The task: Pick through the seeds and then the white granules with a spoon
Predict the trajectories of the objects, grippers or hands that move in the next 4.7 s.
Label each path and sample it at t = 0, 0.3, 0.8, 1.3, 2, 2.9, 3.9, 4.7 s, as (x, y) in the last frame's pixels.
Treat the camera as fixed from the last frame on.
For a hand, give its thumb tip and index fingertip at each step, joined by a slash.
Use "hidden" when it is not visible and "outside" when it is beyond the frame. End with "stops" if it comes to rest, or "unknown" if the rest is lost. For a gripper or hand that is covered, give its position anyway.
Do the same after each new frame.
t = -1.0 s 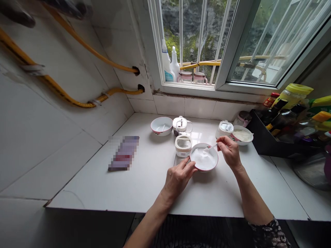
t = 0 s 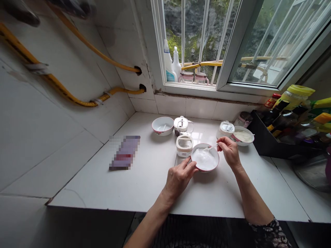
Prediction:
small white plastic spoon: (212, 147) (211, 146) (193, 142) (211, 146) (213, 147) (211, 147) (208, 143) (209, 146)
right hand: (219, 142)/(217, 144) (219, 142)/(218, 143) (202, 143)/(199, 142) (219, 142)/(217, 144) (220, 142)/(218, 144) (218, 142)/(217, 144) (215, 140)/(213, 141) (217, 142)/(215, 143)

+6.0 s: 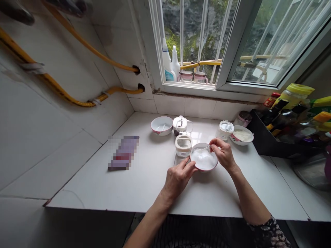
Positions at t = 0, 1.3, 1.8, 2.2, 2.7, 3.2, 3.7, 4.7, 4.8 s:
small white plastic spoon: (207, 148) (190, 144) (209, 146) (209, 147) (209, 146) (190, 143) (206, 147) (204, 141) (199, 138)
right hand: (212, 144)/(210, 146) (199, 143)/(195, 145) (216, 142)/(213, 143) (214, 143)/(212, 144) (216, 142)/(215, 143) (200, 143)/(197, 143) (212, 144)/(209, 145) (213, 138)/(212, 139) (208, 138)/(207, 138)

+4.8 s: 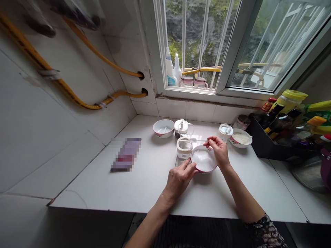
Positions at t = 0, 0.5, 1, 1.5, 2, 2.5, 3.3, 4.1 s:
small white plastic spoon: (200, 141) (208, 146) (207, 149) (208, 149) (207, 149) (206, 150) (193, 144) (207, 150)
right hand: (208, 140)/(207, 140) (215, 142)/(212, 143) (213, 145)/(211, 146) (215, 145)/(213, 146) (214, 146)/(212, 146) (212, 147)/(210, 149) (203, 144)/(201, 144) (212, 147)/(209, 149)

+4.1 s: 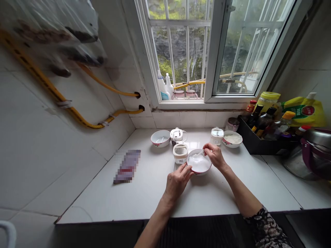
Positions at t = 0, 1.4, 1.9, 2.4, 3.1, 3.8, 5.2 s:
small white plastic spoon: (201, 152) (194, 146) (200, 153) (202, 151) (187, 149) (199, 153) (186, 150)
right hand: (205, 149)/(203, 151) (202, 146)/(199, 146) (205, 150)/(202, 152) (208, 147)/(207, 148) (194, 148)/(191, 150) (204, 149)/(201, 152) (193, 149)/(190, 151)

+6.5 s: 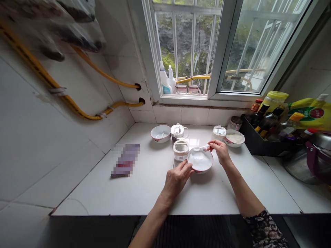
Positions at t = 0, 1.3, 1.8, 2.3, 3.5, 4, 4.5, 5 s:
small white plastic spoon: (203, 147) (201, 151) (203, 150) (203, 149) (204, 150) (203, 150) (199, 144) (191, 144)
right hand: (209, 144)/(208, 144) (206, 148)/(203, 149) (209, 144)/(208, 145) (209, 145)/(208, 145) (209, 146)/(206, 148) (209, 145)/(208, 146) (206, 142)/(206, 143) (199, 144)/(196, 145)

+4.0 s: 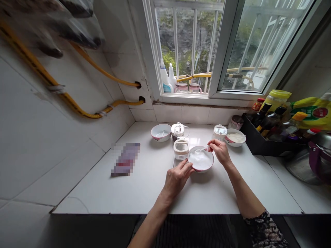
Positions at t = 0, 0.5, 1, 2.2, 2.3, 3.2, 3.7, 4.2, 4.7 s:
small white plastic spoon: (204, 149) (200, 143) (192, 143) (206, 150) (206, 150) (194, 143) (202, 151) (204, 149) (199, 141)
right hand: (210, 144)/(208, 146) (207, 141)/(206, 142) (200, 143)/(196, 144) (212, 145)/(209, 147) (212, 145)/(210, 146) (203, 143)/(199, 144) (207, 147)/(205, 149) (211, 144)/(209, 145) (206, 139)/(205, 140)

